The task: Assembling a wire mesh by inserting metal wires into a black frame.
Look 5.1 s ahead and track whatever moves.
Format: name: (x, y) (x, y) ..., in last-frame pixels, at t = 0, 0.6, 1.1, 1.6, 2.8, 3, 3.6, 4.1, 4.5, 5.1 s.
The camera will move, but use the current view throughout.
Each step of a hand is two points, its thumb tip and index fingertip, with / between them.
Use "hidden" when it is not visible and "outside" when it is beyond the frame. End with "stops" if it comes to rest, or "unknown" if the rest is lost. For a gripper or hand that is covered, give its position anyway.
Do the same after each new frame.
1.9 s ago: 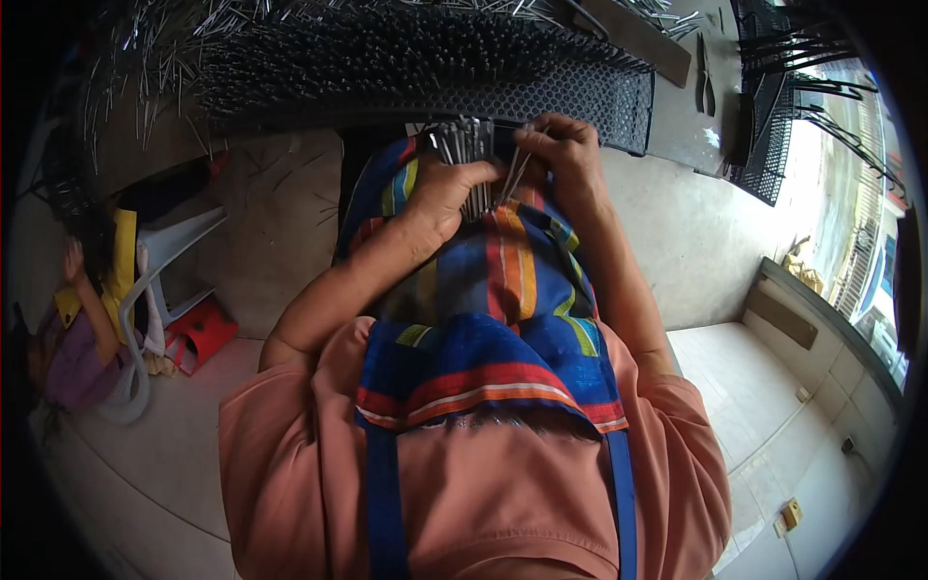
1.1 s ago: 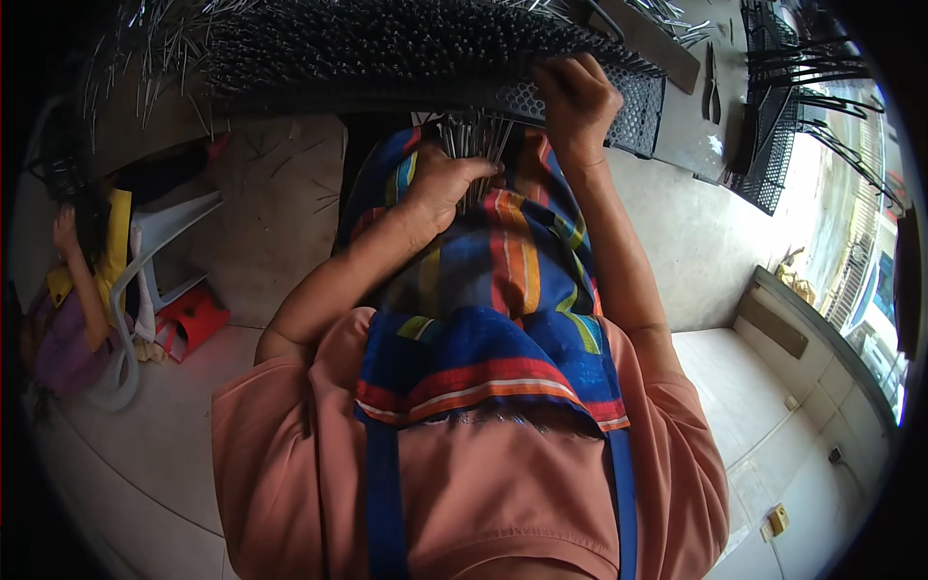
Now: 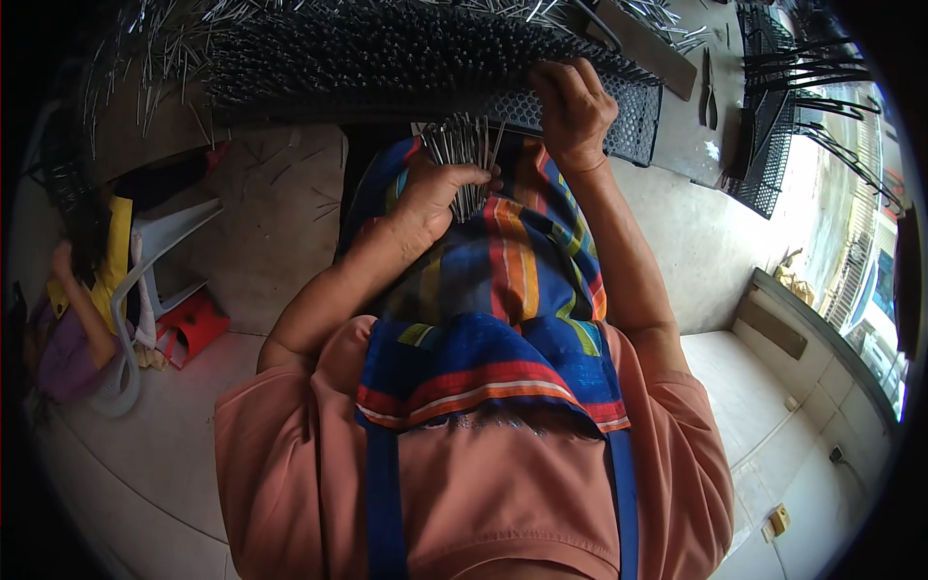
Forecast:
bundle of short metal wires: (463, 154) (463, 152) (469, 153) (442, 175) (436, 156) (434, 157) (441, 176) (444, 171) (450, 166) (448, 161)
left hand: (485, 177)/(487, 148) (487, 174)/(491, 146) (494, 178)/(499, 149) (465, 191)/(466, 172) (462, 178)/(463, 151) (460, 177)/(463, 150) (465, 196)/(463, 175) (471, 194)/(473, 163) (473, 184)/(473, 153) (473, 179)/(477, 150)
right hand: (537, 74)/(538, 68) (547, 92)/(523, 47) (531, 121)/(533, 98) (524, 82)/(531, 78) (474, 75)/(475, 67) (484, 89)/(485, 83) (530, 96)/(534, 95) (519, 82)/(524, 76) (505, 87)/(511, 80) (505, 86)/(498, 70)

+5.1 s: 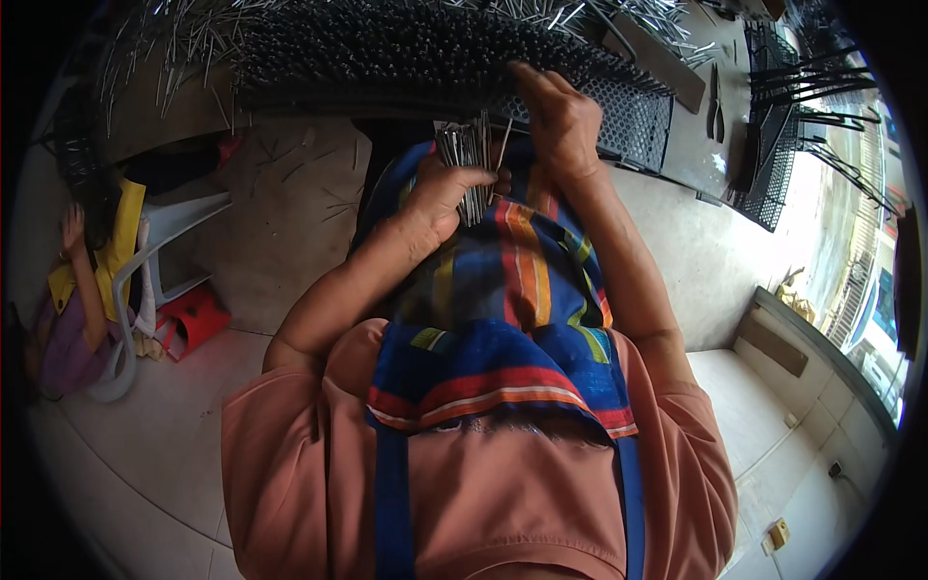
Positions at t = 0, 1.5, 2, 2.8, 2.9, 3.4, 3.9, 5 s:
bundle of short metal wires: (468, 159) (481, 166) (498, 165) (506, 162) (505, 161) (508, 156) (512, 167) (491, 160)
left hand: (493, 178)/(497, 150) (501, 184)/(505, 160) (523, 186)/(526, 156) (526, 177)/(529, 158) (527, 177)/(530, 158) (530, 173)/(535, 153) (535, 191)/(544, 165) (512, 173)/(512, 155)
right hand: (528, 90)/(522, 74) (544, 89)/(549, 82) (536, 138)/(534, 135) (596, 94)/(602, 92) (594, 94)/(600, 92) (574, 99)/(579, 95) (543, 157)/(544, 159) (562, 99)/(568, 92)

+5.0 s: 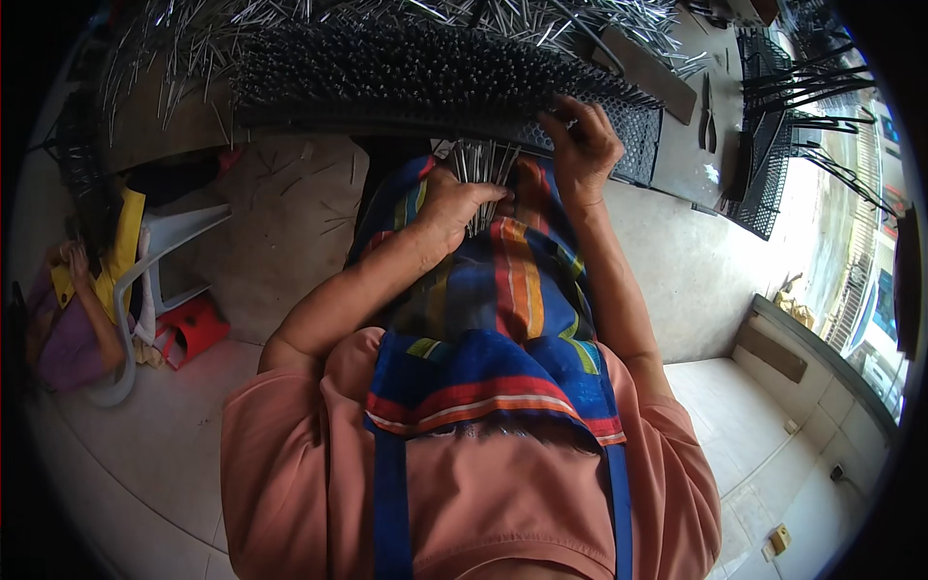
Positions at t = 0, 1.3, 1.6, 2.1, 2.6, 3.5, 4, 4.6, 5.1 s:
bundle of short metal wires: (481, 174) (452, 187) (449, 173) (452, 175) (450, 170) (464, 193) (467, 172) (469, 188) (480, 178)
left hand: (502, 187)/(502, 169) (471, 204)/(473, 180) (472, 189)/(475, 165) (475, 190)/(478, 168) (479, 180)/(483, 163) (487, 212)/(486, 184) (499, 185)/(498, 164) (488, 206)/(494, 187) (501, 192)/(503, 169)
right hand: (550, 113)/(556, 106) (514, 99)/(515, 93) (519, 108)/(521, 100) (500, 108)/(503, 100) (509, 134)/(507, 135) (527, 124)/(528, 114) (518, 139)/(520, 135) (558, 109)/(562, 104) (548, 110)/(553, 106)

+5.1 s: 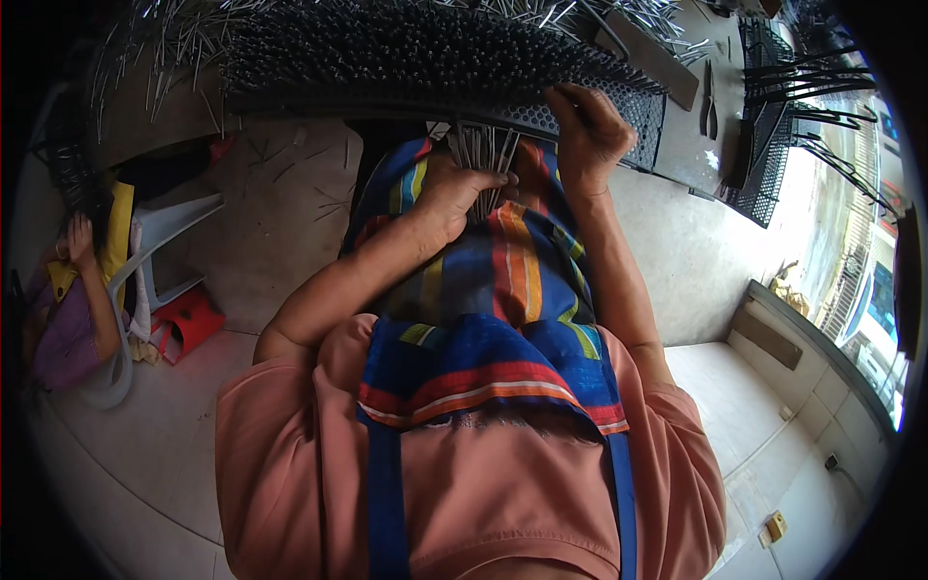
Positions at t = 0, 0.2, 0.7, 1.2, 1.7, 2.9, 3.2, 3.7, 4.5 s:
bundle of short metal wires: (481, 162) (484, 162) (482, 160) (482, 179) (479, 171) (452, 169) (441, 178) (440, 161) (440, 163)
left hand: (502, 176)/(504, 153) (507, 176)/(507, 152) (506, 175)/(510, 149) (496, 198)/(503, 175) (498, 187)/(501, 168) (469, 177)/(473, 155) (465, 189)/(469, 177) (463, 170)/(468, 156) (468, 167)/(470, 149)
right hand: (553, 94)/(558, 90) (544, 101)/(549, 93) (537, 118)/(540, 109) (594, 102)/(592, 100) (558, 106)/(564, 98) (488, 142)/(488, 144) (521, 91)/(519, 88) (504, 96)/(507, 86) (488, 132)/(489, 132)

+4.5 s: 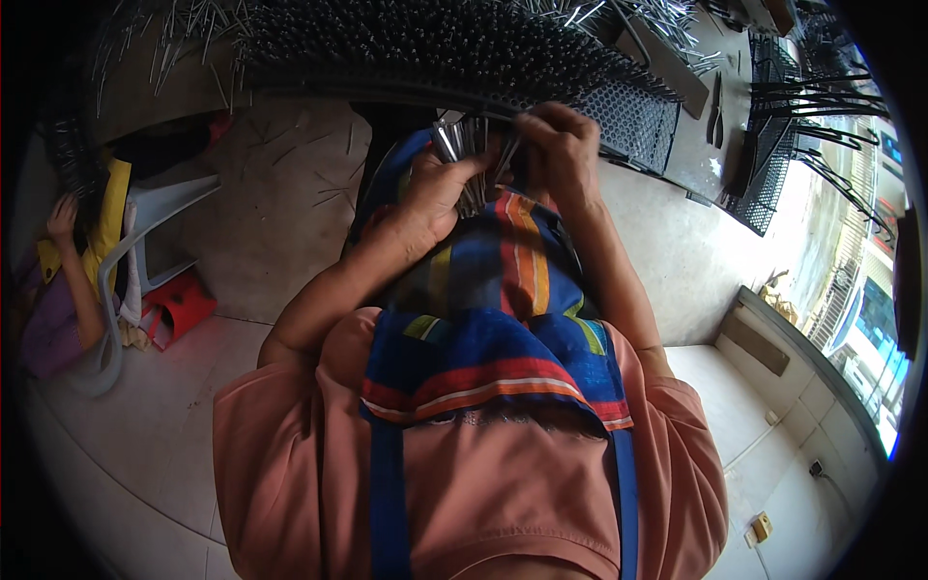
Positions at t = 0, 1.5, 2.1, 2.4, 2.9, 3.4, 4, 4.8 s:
bundle of short metal wires: (463, 152) (475, 162) (484, 151) (491, 154) (487, 172) (498, 158) (499, 152) (500, 171)
left hand: (491, 158)/(494, 141) (499, 176)/(503, 149) (508, 167)/(508, 142) (518, 165)/(521, 142) (504, 189)/(510, 170) (521, 172)/(522, 147) (521, 166)/(521, 144) (515, 183)/(522, 170)
right hand: (516, 125)/(516, 126) (554, 96)/(556, 87) (540, 92)/(543, 81) (530, 137)/(532, 138) (580, 98)/(586, 95) (572, 99)/(577, 93) (555, 97)/(557, 88) (607, 112)/(608, 109)

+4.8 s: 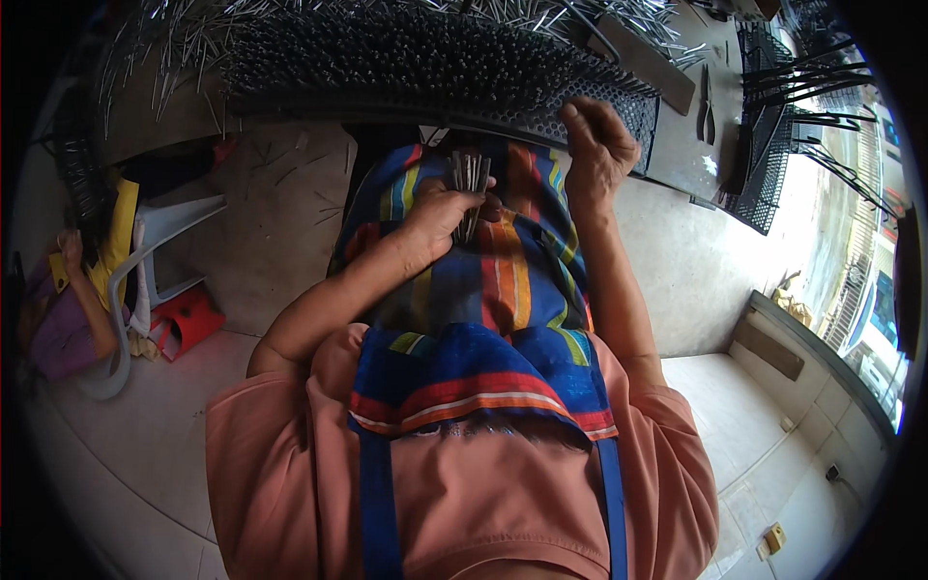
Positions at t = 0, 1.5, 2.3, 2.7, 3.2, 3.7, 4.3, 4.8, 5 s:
bundle of short metal wires: (468, 183) (473, 174) (446, 162) (386, 140) (338, 136) (510, 165) (542, 173) (536, 166) (543, 145)
long black perforated frame with upright wires: (445, 74) (445, 74) (445, 74) (445, 74) (415, 81) (428, 75) stops
left hand: (484, 193)/(491, 180) (497, 177)/(504, 167) (463, 162)/(473, 155) (399, 125)/(402, 116) (351, 115)/(353, 109) (525, 172)/(539, 163) (565, 184)/(573, 179) (546, 182)/(556, 176) (556, 157)/(567, 154)
right hand: (564, 112)/(565, 108) (565, 120)/(567, 124) (547, 117)/(552, 109) (607, 126)/(629, 114) (600, 134)/(599, 138) (549, 153)/(544, 155) (572, 169)/(573, 176) (641, 101)/(647, 98) (633, 97)/(637, 92)

